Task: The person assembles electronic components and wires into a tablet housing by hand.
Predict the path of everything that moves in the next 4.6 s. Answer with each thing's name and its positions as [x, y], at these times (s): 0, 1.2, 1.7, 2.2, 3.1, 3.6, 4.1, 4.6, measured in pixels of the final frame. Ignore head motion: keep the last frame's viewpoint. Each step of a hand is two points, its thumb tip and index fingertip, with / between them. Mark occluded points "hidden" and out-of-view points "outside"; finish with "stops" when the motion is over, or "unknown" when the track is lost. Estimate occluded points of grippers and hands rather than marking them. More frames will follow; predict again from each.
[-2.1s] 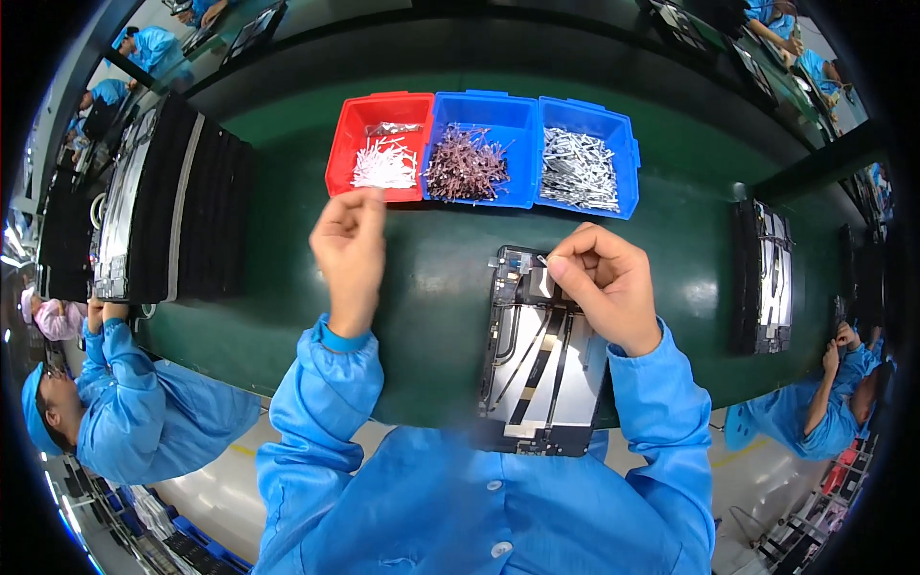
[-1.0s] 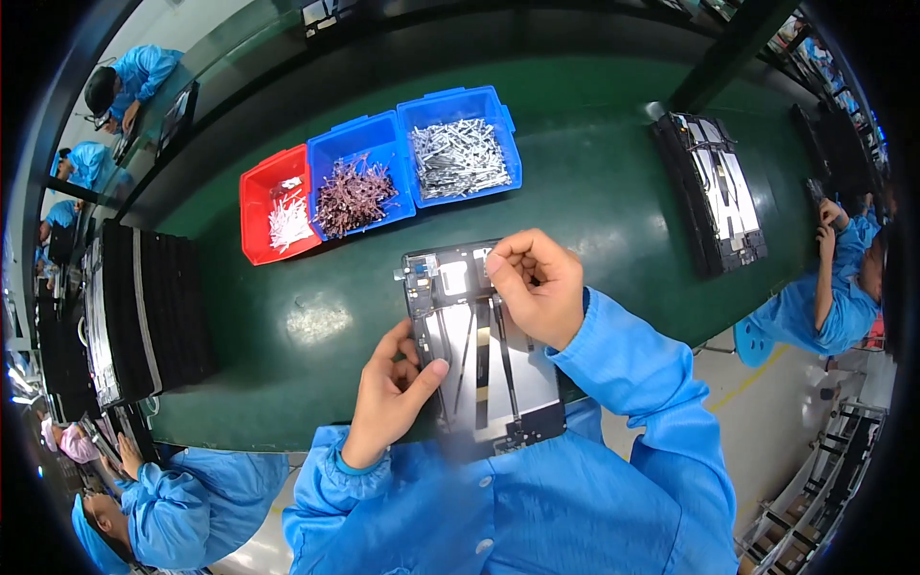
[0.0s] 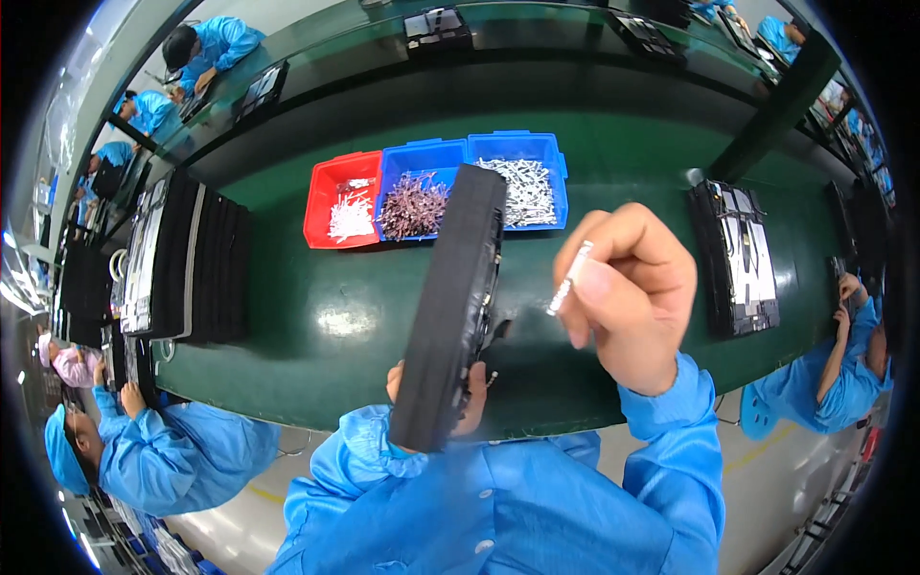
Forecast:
black tablet housing with silver panel: [451, 306] [457, 310] [457, 309] [459, 321] [467, 326] [463, 321] [476, 320] [470, 325]
small white button strip: [569, 279] [483, 384] [481, 386] [483, 393] [490, 403] [487, 394] [505, 396] [502, 383]
left hand: [473, 361]/[469, 346] [473, 358]/[468, 334] [474, 362]/[468, 338] [471, 356]/[465, 331] [474, 355]/[453, 317] [476, 354]/[457, 318] [484, 354]/[461, 316] [482, 348]/[459, 310]
right hand: [572, 276]/[585, 267] [491, 382]/[499, 380] [486, 386]/[497, 384] [487, 395]/[504, 392] [491, 405]/[512, 402] [494, 388]/[504, 383] [510, 380]/[514, 348] [505, 408]/[510, 335]

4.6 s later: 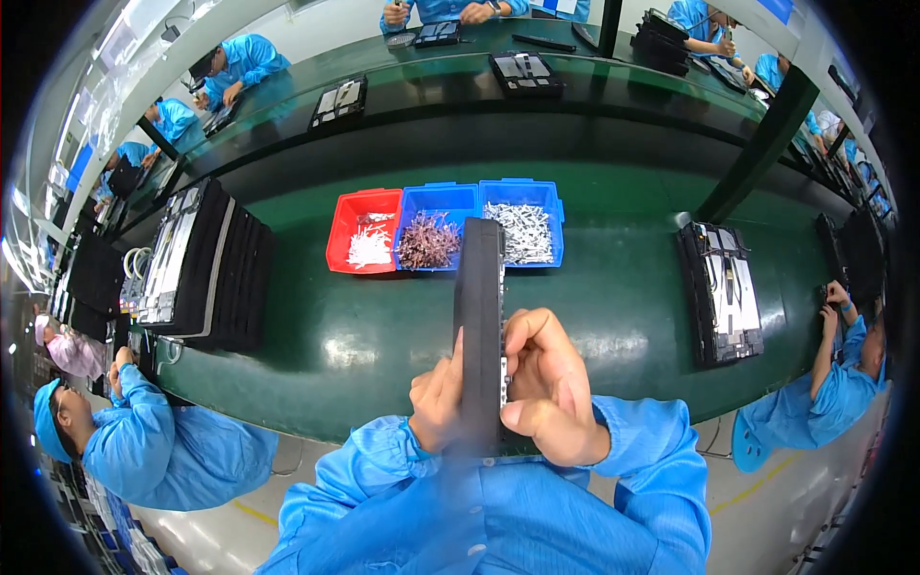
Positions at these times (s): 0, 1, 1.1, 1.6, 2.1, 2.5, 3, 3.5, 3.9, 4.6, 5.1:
black tablet housing with silver panel: [480, 333] [483, 331] [480, 330] [483, 326] [484, 327] [455, 308] [496, 385] [498, 386] [497, 388] [509, 357] [500, 396]
left hand: [484, 371]/[466, 333] [489, 374]/[464, 330] [486, 374]/[465, 330] [488, 371]/[468, 328] [489, 374]/[465, 329] [483, 385]/[470, 354] [476, 450]/[475, 425] [473, 452]/[477, 415] [470, 456]/[479, 409] [480, 376]/[493, 340] [473, 373]/[477, 328]
right hand: [506, 403]/[512, 342] [511, 411]/[518, 340] [508, 412]/[512, 336] [504, 393]/[505, 327] [506, 400]/[509, 331] [526, 375]/[538, 304] [565, 296]/[563, 251] [562, 292]/[560, 265] [560, 292]/[558, 264] [567, 376]/[557, 350] [544, 420]/[536, 386]

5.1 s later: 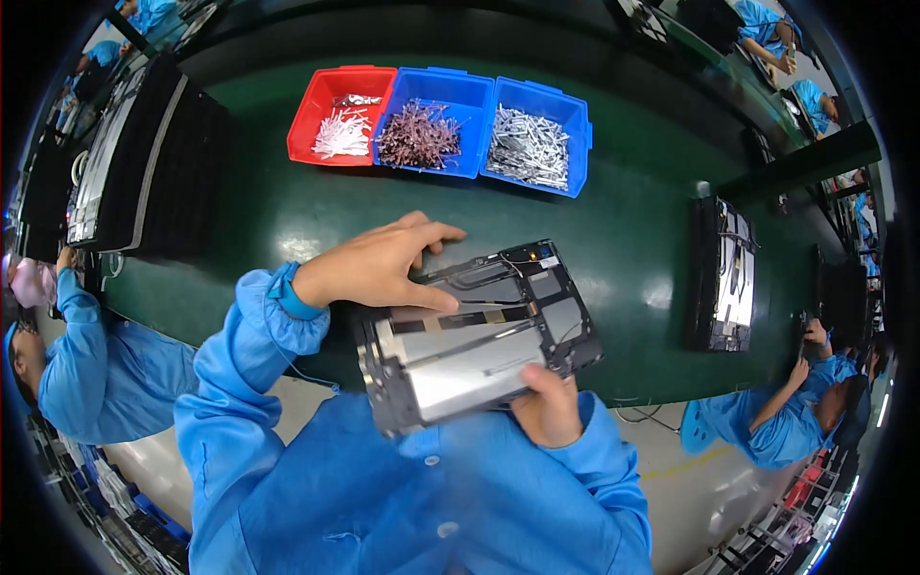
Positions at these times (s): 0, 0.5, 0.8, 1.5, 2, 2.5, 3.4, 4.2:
black tablet housing with silver panel: [477, 336] [445, 340] [451, 341] [641, 330] [748, 281] stops
left hand: [451, 306]/[461, 249] [445, 279]/[456, 273] [451, 278]/[460, 271] [511, 333]/[527, 300] [509, 307]/[517, 305] [509, 307]/[518, 304] [509, 305]/[516, 306] [519, 309]/[522, 308]
right hand: [525, 374]/[518, 329] [500, 385]/[460, 359] [496, 390]/[460, 383] [677, 326]/[687, 301] [769, 262]/[761, 249] [769, 267]/[761, 253] [761, 258]/[757, 261] [774, 266]/[773, 263]

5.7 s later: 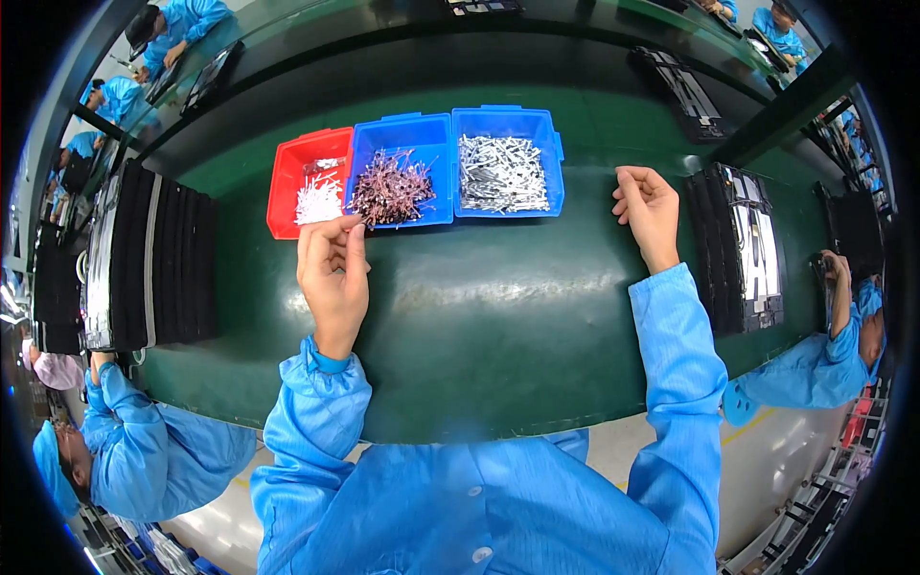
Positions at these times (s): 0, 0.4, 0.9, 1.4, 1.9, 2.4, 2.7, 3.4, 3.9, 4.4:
black tablet housing with silver panel: [680, 92] [680, 92] [662, 82] [649, 105] [621, 288] [586, 350] [582, 351] [522, 361] stops
thin pink wire component: [359, 226] [385, 232] [511, 311] [514, 312] [522, 337] [556, 330] [563, 330] [461, 343] stops
left hand: [361, 229]/[357, 222] [362, 237]/[364, 228] [491, 305]/[495, 299] [495, 302]/[499, 297] [505, 323]/[511, 317] [538, 336]/[544, 327] [549, 339]/[552, 328] [444, 343]/[444, 336] [447, 348]/[449, 341] [452, 350]/[455, 331]

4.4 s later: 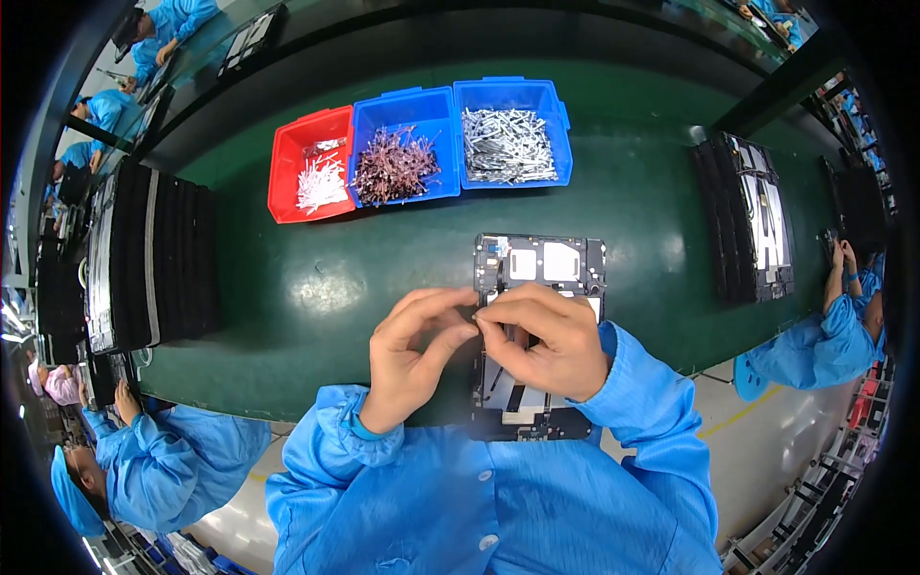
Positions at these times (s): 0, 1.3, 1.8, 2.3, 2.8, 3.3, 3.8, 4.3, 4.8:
thin pink wire component: [476, 316] [494, 291] [485, 292] [481, 293] [481, 292] [483, 293] hidden hidden hidden
left hand: [465, 326]/[468, 306] [465, 305]/[460, 282] [463, 297]/[460, 296] [464, 298]/[457, 298] [462, 297]/[457, 296] [464, 300]/[458, 296] [475, 295]/[465, 288] [484, 292]/[472, 279] [479, 273]/[475, 265]
right hand: [487, 329]/[486, 319] [503, 299]/[505, 292] [500, 302]/[499, 297] [498, 306]/[500, 299] [498, 305]/[500, 297] [502, 306]/[502, 298] [512, 302]/[518, 297] [517, 158]/[519, 151] [509, 156]/[509, 153]

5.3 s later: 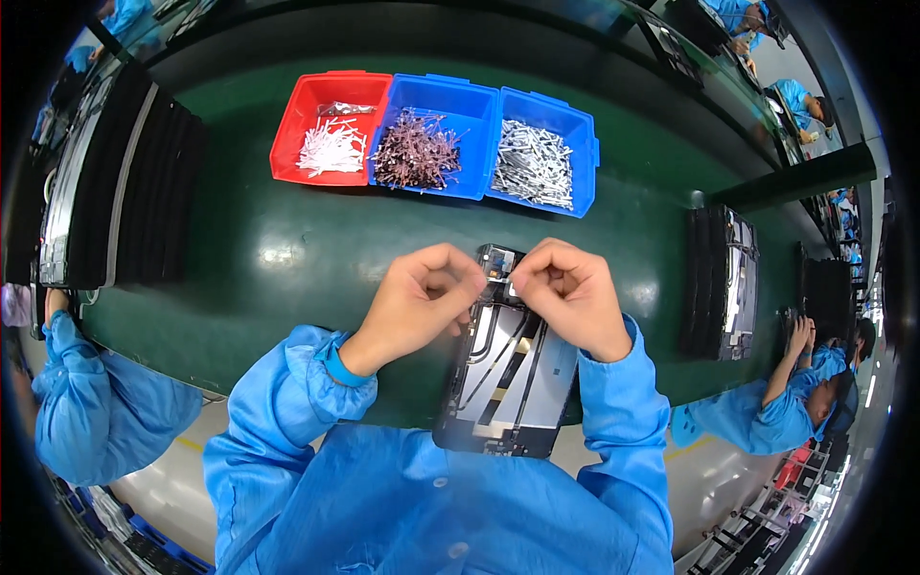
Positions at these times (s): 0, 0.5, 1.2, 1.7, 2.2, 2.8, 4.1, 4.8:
black tablet housing with silver panel: [509, 352] [509, 352] [509, 352] [515, 357] [468, 301] [443, 282] [453, 285] [469, 287]
small white button strip: [507, 280] [487, 296] [557, 278] [554, 335] [621, 318] [543, 414] [529, 405] [536, 401]
left hand: [481, 282]/[479, 281] [478, 293]/[478, 293] [356, 208]/[368, 209] [467, 360]/[458, 315] [477, 359]/[474, 331] [452, 338]/[451, 301] [452, 335]/[451, 289] [464, 333]/[460, 283]
right hand: [520, 273]/[515, 271] [503, 301]/[503, 292] [563, 278]/[565, 274] [554, 339]/[557, 332] [622, 322]/[627, 318] [555, 415]/[566, 408] [538, 406]/[547, 407] [543, 405]/[559, 400]

